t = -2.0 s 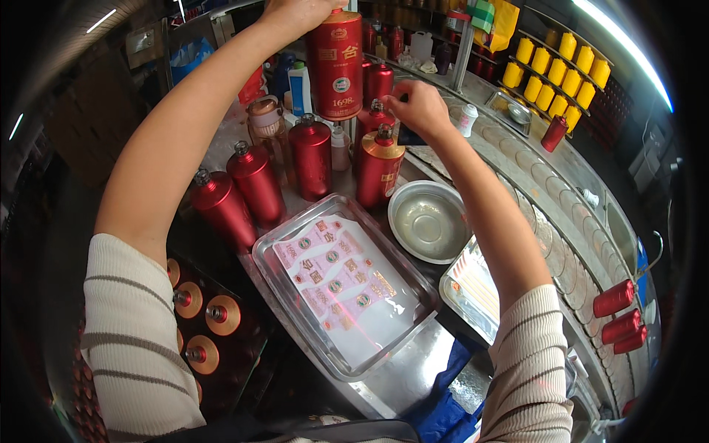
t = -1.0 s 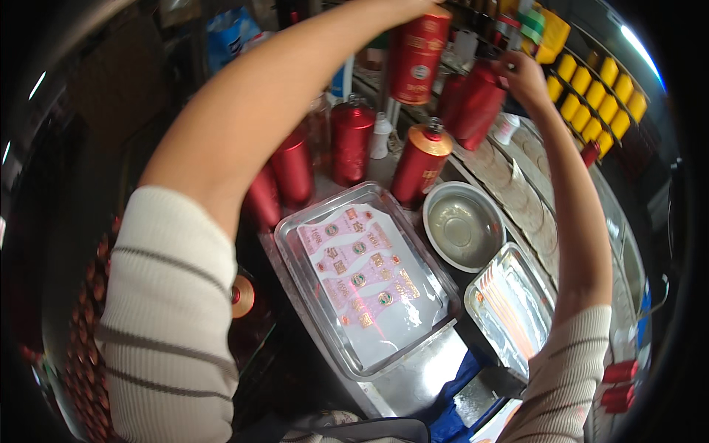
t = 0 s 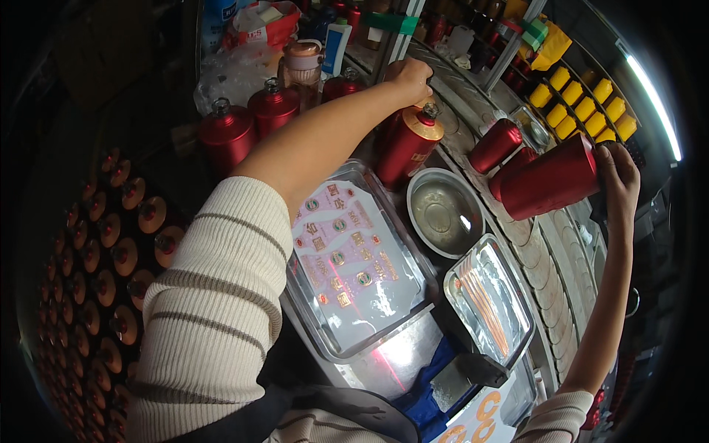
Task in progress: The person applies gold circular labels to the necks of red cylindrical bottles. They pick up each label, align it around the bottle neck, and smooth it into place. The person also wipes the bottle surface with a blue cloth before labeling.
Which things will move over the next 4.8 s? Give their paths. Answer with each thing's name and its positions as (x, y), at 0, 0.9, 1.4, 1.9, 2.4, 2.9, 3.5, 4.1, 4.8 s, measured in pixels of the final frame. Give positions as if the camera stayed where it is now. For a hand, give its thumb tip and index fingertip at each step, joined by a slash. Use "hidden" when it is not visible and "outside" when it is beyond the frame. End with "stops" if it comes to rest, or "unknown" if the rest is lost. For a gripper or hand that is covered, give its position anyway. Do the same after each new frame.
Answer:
red bottle with gold printed labels: (395, 122) (414, 115) stops
plain red bottle: (548, 179) (540, 360) (444, 405) (438, 386) (431, 355) (404, 338) (426, 351) (444, 371) (464, 392)
gold ring label: hidden hidden hidden hidden (492, 434) (494, 424) (505, 430) (504, 436) (471, 431)
dark blue cloth-covered scraper: (599, 206) (553, 401) (471, 442) (460, 426) outside outside outside outside hidden
left hand: (427, 90)/(418, 82) (508, 408)/(547, 293) (426, 434)/(460, 353) (418, 404)/(457, 338) (431, 394)/(437, 343) (391, 381)/(403, 323) (414, 397)/(430, 334) (423, 405)/(455, 340) (449, 415)/(468, 382)
right hand: (601, 146)/(599, 154) (584, 343)/(588, 354) (487, 401)/(501, 395) (463, 387)/(471, 382) (523, 425)/(527, 421) (497, 433)/(513, 430) (508, 436)/(507, 438) (517, 430)/(516, 428) (490, 426)/(488, 410)

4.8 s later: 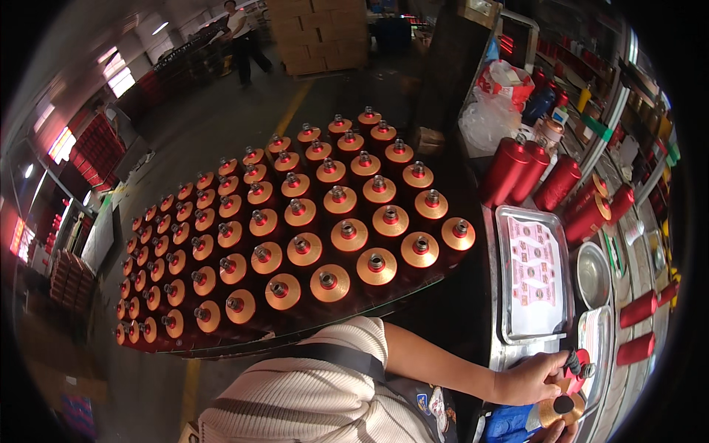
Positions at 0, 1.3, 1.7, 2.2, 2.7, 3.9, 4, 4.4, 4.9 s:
gold ring label: (559, 411) (564, 388) (566, 379) stops
left hand: (552, 392)/(574, 366) (563, 369)/(569, 355) (568, 349)/(574, 332) (565, 370)/(576, 345) (568, 370)/(577, 350) (563, 371)/(577, 347) (564, 369)/(577, 347) (566, 368)/(577, 348) (569, 365)/(577, 350)
right hand: (565, 421)/(564, 414) (561, 401)/(579, 390) (580, 388)/(583, 380) (562, 387)/(578, 382) (568, 390)/(576, 388) (562, 387)/(577, 378) stops

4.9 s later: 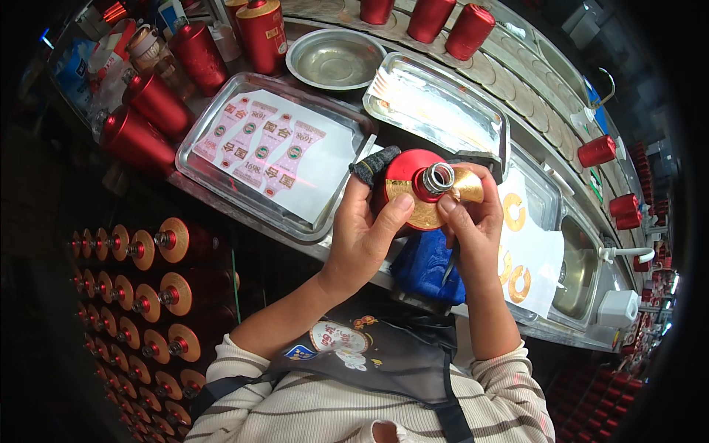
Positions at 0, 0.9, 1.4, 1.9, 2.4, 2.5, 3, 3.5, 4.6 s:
plain red bottle: (413, 194) (405, 190) (406, 190) (412, 204) (414, 210) (408, 215) (412, 208) (407, 202) (409, 214)
gold ring label: (430, 207) (418, 200) (423, 189) (418, 202) (419, 206) (420, 205) (419, 207) (415, 200) (412, 214)
dark blue cloth-covered scraper: (450, 255) (447, 251) (458, 225) (466, 237) (465, 253) (456, 257) (458, 256) (460, 248) (457, 257)
left hand: (408, 195)/(400, 158) (412, 246)/(395, 216) (433, 244)/(427, 222) (408, 246)/(413, 154) (418, 247)/(406, 167) (417, 206)/(406, 155) (406, 216)/(393, 179) (435, 259)/(422, 221) (416, 222)/(416, 176)

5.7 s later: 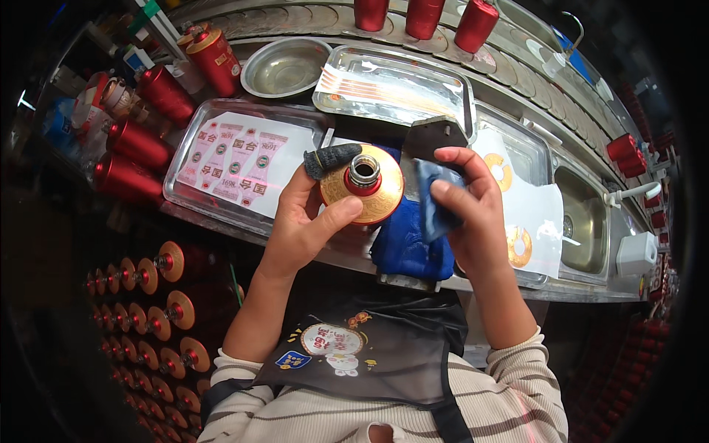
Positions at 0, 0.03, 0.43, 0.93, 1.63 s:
plain red bottle: (360, 193) (356, 193) (361, 194) (365, 194) (377, 185)
gold ring label: (362, 190) (358, 191) (365, 191) (374, 189) (381, 175)
dark blue cloth-covered scraper: (438, 199) (432, 209) (436, 167) (452, 174) (401, 208)
left hand: (359, 201)/(353, 153) (355, 202)/(350, 154) (361, 204)/(359, 158) (378, 231)/(359, 155) (402, 209)/(357, 157)
right hand: (441, 167)/(436, 159) (426, 183)/(431, 167) (423, 159)/(429, 137) (436, 166)/(444, 147) (412, 223)/(396, 217)

